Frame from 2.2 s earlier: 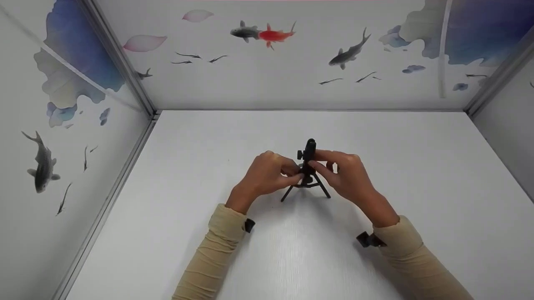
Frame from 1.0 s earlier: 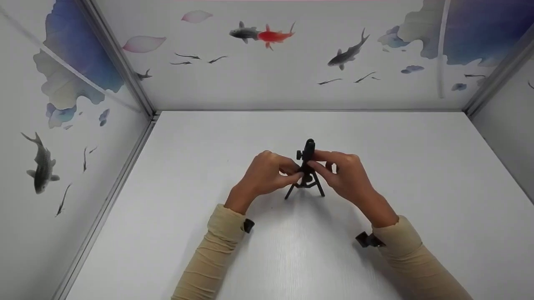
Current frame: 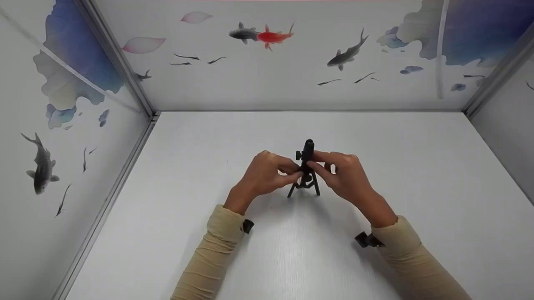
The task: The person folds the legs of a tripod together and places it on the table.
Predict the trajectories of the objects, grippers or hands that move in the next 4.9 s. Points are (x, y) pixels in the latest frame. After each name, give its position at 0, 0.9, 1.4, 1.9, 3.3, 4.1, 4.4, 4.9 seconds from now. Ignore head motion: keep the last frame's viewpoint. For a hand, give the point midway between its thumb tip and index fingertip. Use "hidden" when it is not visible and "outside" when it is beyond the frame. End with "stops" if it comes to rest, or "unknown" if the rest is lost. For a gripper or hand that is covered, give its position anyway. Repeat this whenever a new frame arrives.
left hand: (304, 175) (304, 174) (303, 175) (300, 185) (304, 185) stops
right hand: (311, 161) (311, 161) (314, 162) (320, 185) (313, 187) (312, 189) (315, 190) (319, 191)

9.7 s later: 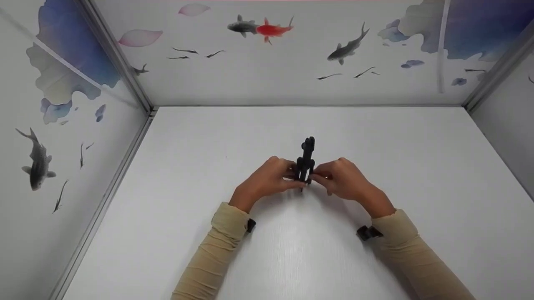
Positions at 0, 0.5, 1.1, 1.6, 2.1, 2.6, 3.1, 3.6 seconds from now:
left hand: (308, 181) (307, 182) (309, 182) (309, 182) (308, 181) (307, 148) (311, 148) (302, 143)

